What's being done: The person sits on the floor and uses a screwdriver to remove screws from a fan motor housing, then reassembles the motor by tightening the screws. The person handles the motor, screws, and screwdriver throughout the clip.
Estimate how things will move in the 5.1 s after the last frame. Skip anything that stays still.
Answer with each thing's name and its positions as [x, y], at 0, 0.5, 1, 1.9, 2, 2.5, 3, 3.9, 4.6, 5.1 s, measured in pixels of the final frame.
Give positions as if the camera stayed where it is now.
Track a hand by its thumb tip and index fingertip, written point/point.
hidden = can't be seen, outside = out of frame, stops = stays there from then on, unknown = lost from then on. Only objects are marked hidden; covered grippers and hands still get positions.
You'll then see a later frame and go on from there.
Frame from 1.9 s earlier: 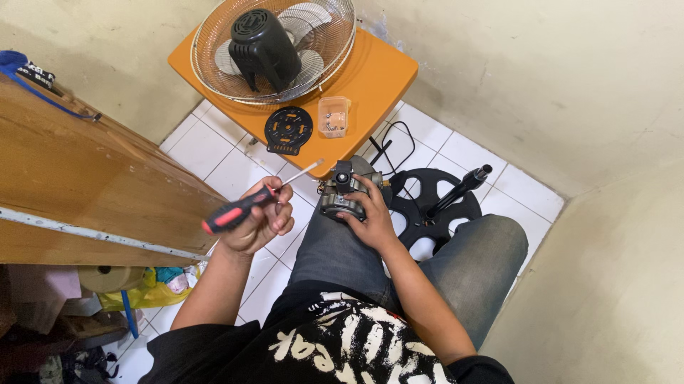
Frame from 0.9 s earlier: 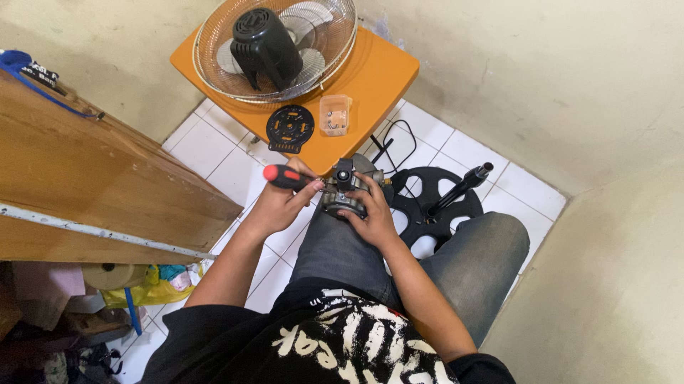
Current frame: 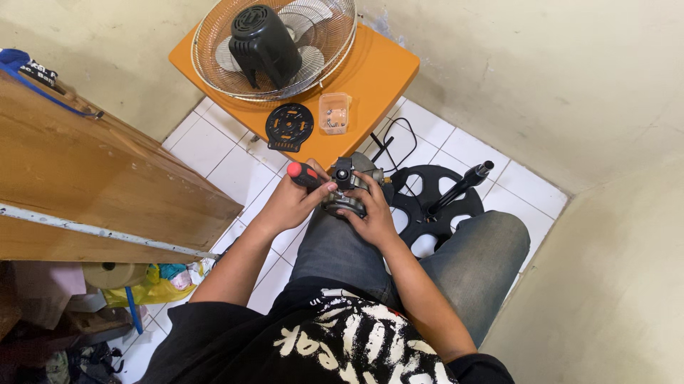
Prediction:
red and black screwdriver: [310, 179] [302, 163] [309, 156] [362, 147] [362, 146] [365, 148] [373, 154] [366, 152] [377, 150] [376, 152]
metal fan motor: [344, 192] [342, 192] [346, 190] [380, 188] [380, 188] [382, 184] [383, 184] [380, 183] stops
left hand: [334, 186]/[326, 183] [326, 169]/[321, 175] [333, 163]/[329, 175] [383, 157]/[372, 160] [381, 158]/[370, 162] [386, 157]/[376, 158] [393, 167]/[381, 162] [387, 164]/[375, 163] [386, 168]/[372, 114] [387, 146]/[381, 129]
right hand: [338, 213]/[347, 194] [337, 214]/[347, 195] [338, 216]/[350, 193] [367, 207]/[383, 190] [369, 206]/[383, 189] [369, 203]/[384, 186] [369, 202]/[385, 183] [368, 201]/[385, 183] [368, 201]/[383, 178] [368, 199]/[383, 177]

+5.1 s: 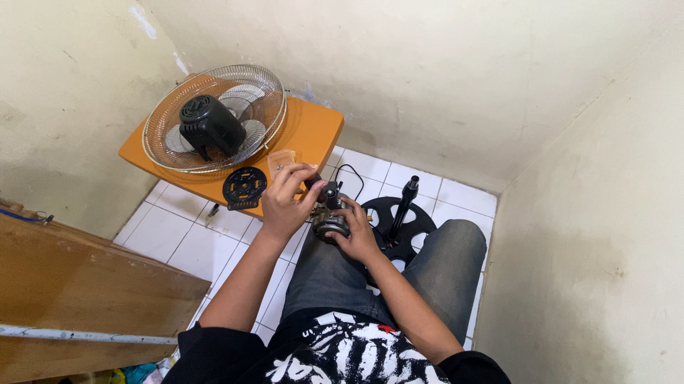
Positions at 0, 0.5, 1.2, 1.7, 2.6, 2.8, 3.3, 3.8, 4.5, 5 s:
left hand: [324, 181]/[316, 169] [329, 186]/[322, 166] [327, 177]/[326, 158] [336, 186]/[329, 163] [330, 183]/[327, 164] [332, 183]/[324, 167] [329, 183]/[325, 168] [326, 181]/[324, 158] [329, 183]/[312, 175] [333, 187]/[307, 180]

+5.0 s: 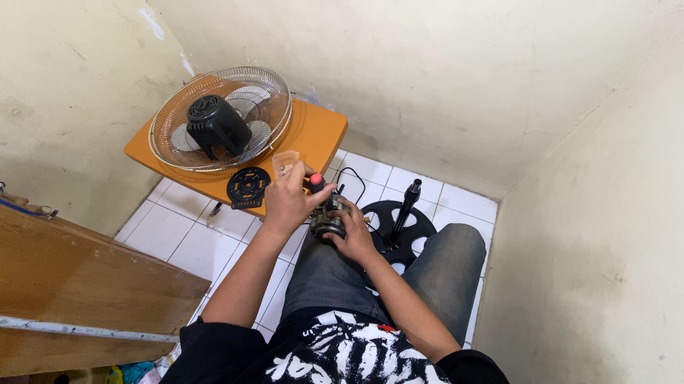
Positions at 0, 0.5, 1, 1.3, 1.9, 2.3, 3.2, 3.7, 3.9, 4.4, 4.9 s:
left hand: [335, 187]/[309, 180] [323, 183]/[320, 160] [333, 182]/[322, 163] [323, 180]/[322, 156] [331, 182]/[324, 163] [332, 184]/[324, 165] [320, 182]/[320, 162] [329, 181]/[321, 166] [327, 180]/[322, 164] [329, 182]/[326, 165] [337, 194]/[339, 176]

